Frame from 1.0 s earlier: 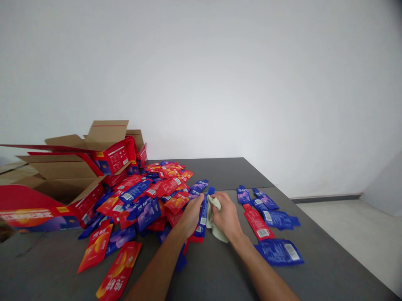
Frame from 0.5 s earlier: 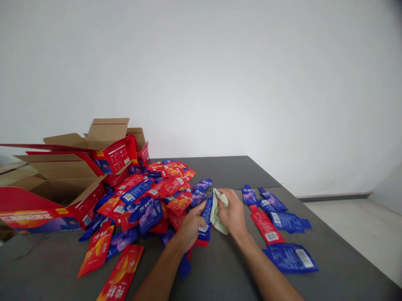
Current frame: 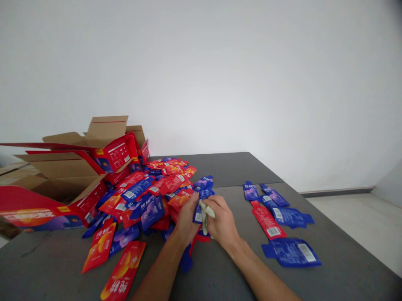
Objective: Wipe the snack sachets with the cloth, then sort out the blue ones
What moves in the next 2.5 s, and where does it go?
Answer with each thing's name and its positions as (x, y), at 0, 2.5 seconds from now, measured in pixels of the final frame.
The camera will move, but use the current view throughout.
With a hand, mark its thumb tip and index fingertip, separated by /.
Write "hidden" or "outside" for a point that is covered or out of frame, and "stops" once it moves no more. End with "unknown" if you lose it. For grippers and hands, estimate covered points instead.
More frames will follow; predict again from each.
pale green cloth: (207, 216) (213, 231)
blue snack sachet: (201, 208) (204, 198)
left hand: (200, 194)/(205, 195) (205, 205)/(207, 191)

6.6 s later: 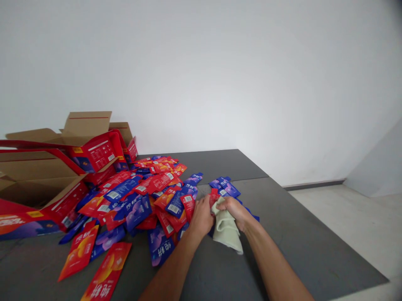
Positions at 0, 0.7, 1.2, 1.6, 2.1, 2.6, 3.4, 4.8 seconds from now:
pale green cloth: hidden (220, 222) (211, 220) (216, 210) (214, 212) (208, 216) (203, 221) (223, 209)
red snack sachet: (214, 200) (211, 193) (198, 198) (205, 209) (199, 201) (200, 201) (198, 196) (183, 196)
blue snack sachet: hidden (215, 241) (215, 241) (215, 241) (215, 241) (215, 241) (215, 241) (202, 207)
left hand: (212, 212)/(213, 199) (212, 209)/(208, 190) (203, 207)/(201, 187) (207, 222)/(216, 195) (200, 201)/(200, 187) (199, 192)/(204, 191) (199, 194)/(202, 185) (200, 202)/(199, 199)

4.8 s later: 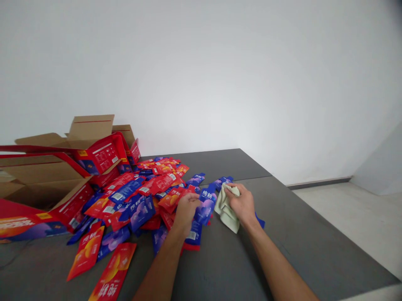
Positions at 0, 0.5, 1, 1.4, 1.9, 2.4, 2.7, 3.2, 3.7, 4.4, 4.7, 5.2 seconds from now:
pale green cloth: (227, 209) (220, 215) (213, 221) (222, 207) (212, 219) (211, 217) (210, 218) (211, 216) (234, 225) (231, 231) (228, 218) (217, 212)
blue snack sachet: (205, 207) (205, 198) (205, 192) (209, 206) (202, 196) (201, 199) (203, 201) (203, 203) (198, 193) (199, 202) stops
blue snack sachet: (259, 221) (259, 221) (259, 221) (259, 221) (259, 221) (259, 221) (259, 221) (259, 221) (259, 221) (232, 203) (223, 197) (208, 187)
left hand: (204, 202)/(202, 199) (215, 209)/(215, 193) (205, 213)/(205, 187) (210, 221)/(218, 195) (206, 205)/(205, 189) (201, 194)/(201, 186) (202, 193)/(207, 187) (201, 199)/(207, 188) (203, 202)/(205, 189) (210, 220)/(220, 204) (214, 213)/(219, 207) (206, 199)/(207, 194)
right hand: (227, 189)/(225, 186) (215, 195)/(213, 193) (206, 207)/(201, 205) (222, 192)/(218, 187) (211, 204)/(205, 201) (210, 200)/(207, 197) (208, 202)/(203, 199) (211, 202)/(204, 197) (229, 203)/(224, 201) (224, 207)/(219, 206) (224, 195)/(220, 193) (215, 197)/(211, 193)

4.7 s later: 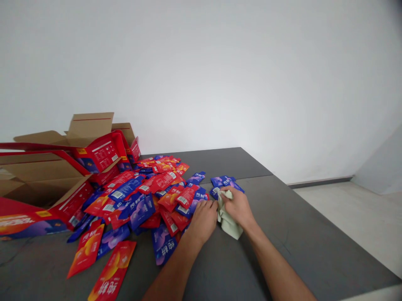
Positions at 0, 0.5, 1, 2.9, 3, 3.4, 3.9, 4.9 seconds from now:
pale green cloth: (228, 217) (217, 211) (224, 204) (215, 212) (212, 217) (220, 224) (229, 225) (216, 208)
blue snack sachet: (220, 194) (208, 187) (211, 200) hidden (203, 201) (201, 191) (187, 191) (181, 197)
blue snack sachet: (215, 193) (215, 193) (215, 193) (215, 193) (215, 193) (215, 193) (215, 193) (206, 194)
left hand: (214, 212)/(219, 206) (206, 197)/(207, 193) (207, 214)/(214, 190) unknown
right hand: (224, 194)/(220, 192) (215, 196)/(211, 192) (225, 188)/(222, 183) (218, 193)/(213, 188) (211, 201)/(204, 196) (217, 201)/(211, 199) (224, 205)/(222, 202) (213, 200)/(206, 195)

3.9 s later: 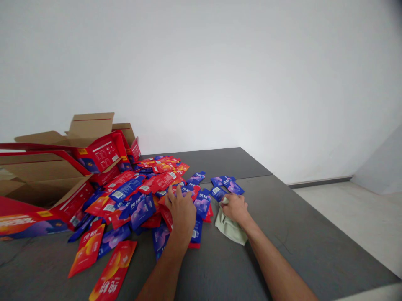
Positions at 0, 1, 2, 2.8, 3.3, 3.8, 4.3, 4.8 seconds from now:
pale green cloth: (229, 225) (216, 207) (208, 208) (209, 209) (222, 206) (216, 215) (229, 214) (229, 215)
blue snack sachet: (187, 191) (179, 197) stops
blue snack sachet: (218, 194) (206, 194) (209, 189) (209, 197) (208, 203) (205, 202) (202, 200) (201, 192)
left hand: (189, 199)/(192, 194) (208, 208)/(206, 184) (203, 209)/(205, 184) unknown
right hand: (224, 205)/(222, 202) (213, 199)/(206, 195) (208, 205)/(198, 201) (209, 201)/(204, 196) (223, 190)/(220, 184) (214, 198)/(208, 196) (231, 196)/(230, 190) (231, 197)/(229, 193)

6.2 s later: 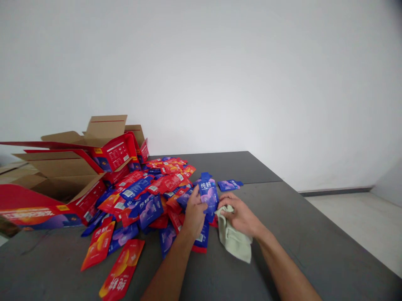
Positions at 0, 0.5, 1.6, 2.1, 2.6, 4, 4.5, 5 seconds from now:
pale green cloth: (233, 237) (223, 222) (218, 225) (219, 225) (220, 225) (233, 230) (246, 237) (245, 234)
blue snack sachet: (208, 195) (215, 196) (208, 202) (211, 204) (212, 198) (205, 196) (201, 201) (201, 201)
blue snack sachet: (229, 186) (229, 186) (229, 186) (229, 186) (229, 186) (228, 191) (231, 205) (235, 197)
left hand: (211, 205)/(205, 182) (215, 214)/(215, 186) (207, 197)/(204, 190) (211, 196)/(213, 190) (211, 197)/(214, 189) (209, 207)/(216, 202) (221, 212)/(229, 206) (232, 207)/(231, 194)
right hand: (224, 210)/(220, 210) (220, 204)/(213, 201) (217, 205)/(214, 202) (217, 206)/(210, 201) (215, 206)/(208, 200) (227, 210)/(220, 196) (244, 213)/(230, 204) (243, 209)/(247, 204)

